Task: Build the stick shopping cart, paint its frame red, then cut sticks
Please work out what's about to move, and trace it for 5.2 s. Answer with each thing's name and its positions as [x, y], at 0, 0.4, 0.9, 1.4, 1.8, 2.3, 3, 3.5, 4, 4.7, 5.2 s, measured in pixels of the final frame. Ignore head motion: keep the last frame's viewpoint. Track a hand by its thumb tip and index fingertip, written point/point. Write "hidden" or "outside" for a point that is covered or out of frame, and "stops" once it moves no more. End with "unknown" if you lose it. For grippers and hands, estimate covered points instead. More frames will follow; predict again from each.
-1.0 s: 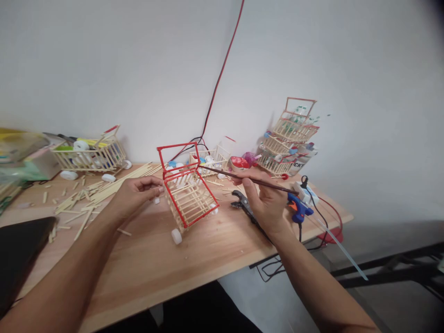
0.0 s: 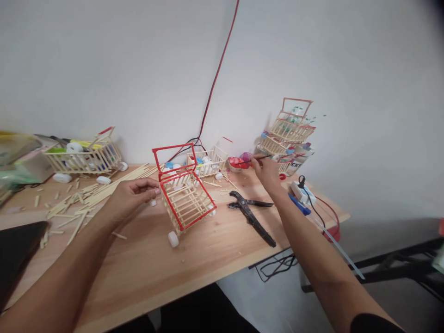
thin dark brown paintbrush: [258, 158] [270, 158] [274, 158] [255, 167] [246, 168] [245, 169] [239, 174] [241, 184] [212, 206] [205, 229] [204, 235]
left hand: [162, 191]/[162, 190] [162, 192]/[161, 190] [164, 192]/[161, 190] [163, 192]/[161, 190] [162, 191]/[161, 190] [163, 192]/[161, 190] [162, 192]/[161, 190] [160, 191]/[161, 188] [139, 187]/[145, 183] stops
right hand: [253, 160]/[250, 161] [262, 162]/[259, 163] [267, 159]/[263, 160] [259, 166]/[251, 165] [249, 167]/[241, 167] [248, 169]/[240, 168] [239, 175]/[231, 174] [237, 185]/[229, 183] [205, 209]/[195, 204] [195, 227]/[177, 226] [198, 234]/[179, 235]

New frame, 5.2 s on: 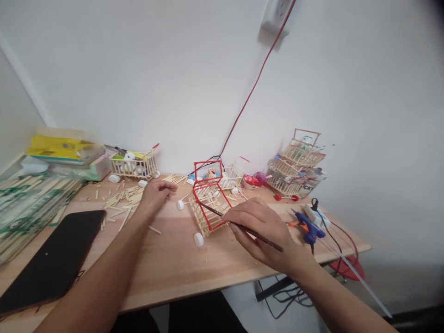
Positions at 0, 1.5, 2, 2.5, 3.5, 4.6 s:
thin dark brown paintbrush: [240, 226] [282, 222] [277, 217] [287, 208] [265, 196] [293, 215]
right hand: [234, 226]/[222, 223] [283, 220]/[274, 223] [279, 213]/[271, 217] [290, 203]/[282, 207] [264, 197]/[256, 196] [290, 216]/[281, 215]

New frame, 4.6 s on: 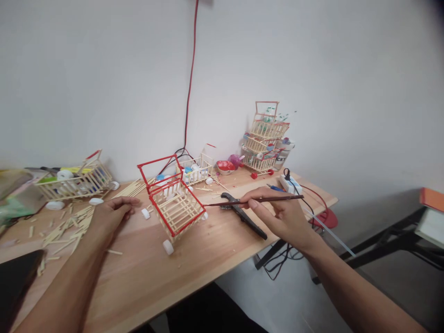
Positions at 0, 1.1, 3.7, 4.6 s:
thin dark brown paintbrush: [253, 201] [251, 194] [227, 165] [194, 176]
right hand: [249, 202]/[241, 203] [247, 193]/[242, 201] [225, 165]/[218, 165] [195, 176]/[187, 177]

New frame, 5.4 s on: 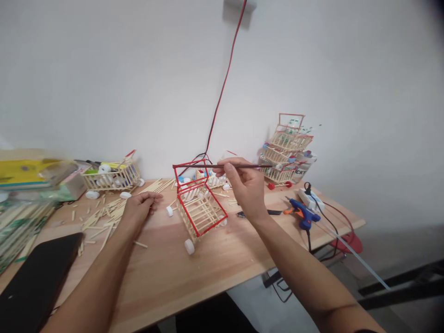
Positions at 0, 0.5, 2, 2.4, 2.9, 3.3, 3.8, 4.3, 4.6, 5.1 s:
thin dark brown paintbrush: [222, 166] [224, 165] [249, 165] [250, 170] [254, 174] [247, 180] [247, 184] [248, 187] [249, 188] [230, 193]
right hand: [227, 164]/[219, 164] [227, 164]/[220, 163] [256, 161]/[248, 165] [257, 165]/[250, 168] [260, 169]/[252, 174] [245, 178]/[238, 181] [244, 182]/[237, 186] [242, 185]/[236, 187] [242, 187]/[236, 189] [229, 193]/[223, 193]

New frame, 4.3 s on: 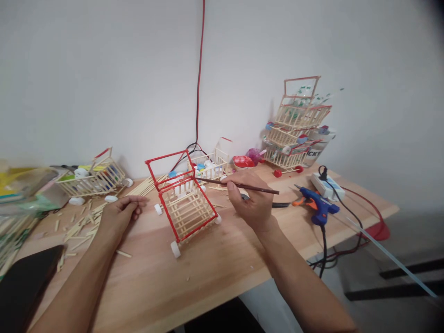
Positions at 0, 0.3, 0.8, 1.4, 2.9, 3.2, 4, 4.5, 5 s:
thin dark brown paintbrush: [237, 185] [238, 187] [214, 195] [218, 191] [236, 186] [234, 191] [220, 201] [208, 206] [210, 207]
right hand: [230, 183]/[222, 187] [230, 186]/[222, 189] [213, 195]/[205, 196] [217, 190]/[209, 192] [230, 185]/[221, 187] [227, 188]/[220, 192] [215, 200]/[207, 202] [207, 207]/[198, 209] [207, 207]/[198, 210]

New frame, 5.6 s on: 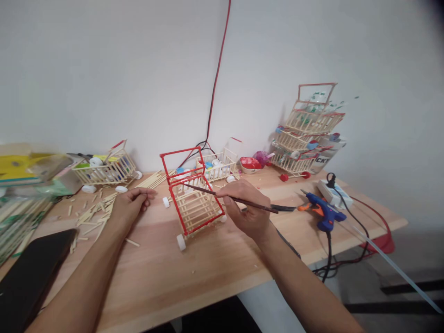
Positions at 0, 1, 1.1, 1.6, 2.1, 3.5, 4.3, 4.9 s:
thin dark brown paintbrush: [230, 198] [246, 186] [249, 186] [252, 187] [272, 204] [275, 275] [255, 255] [252, 248]
right hand: [225, 197]/[217, 198] [240, 184]/[232, 186] [242, 184]/[233, 186] [246, 184]/[237, 186] [258, 200]/[250, 204] [256, 261]/[245, 273] [243, 249]/[232, 256] [239, 243]/[230, 251]

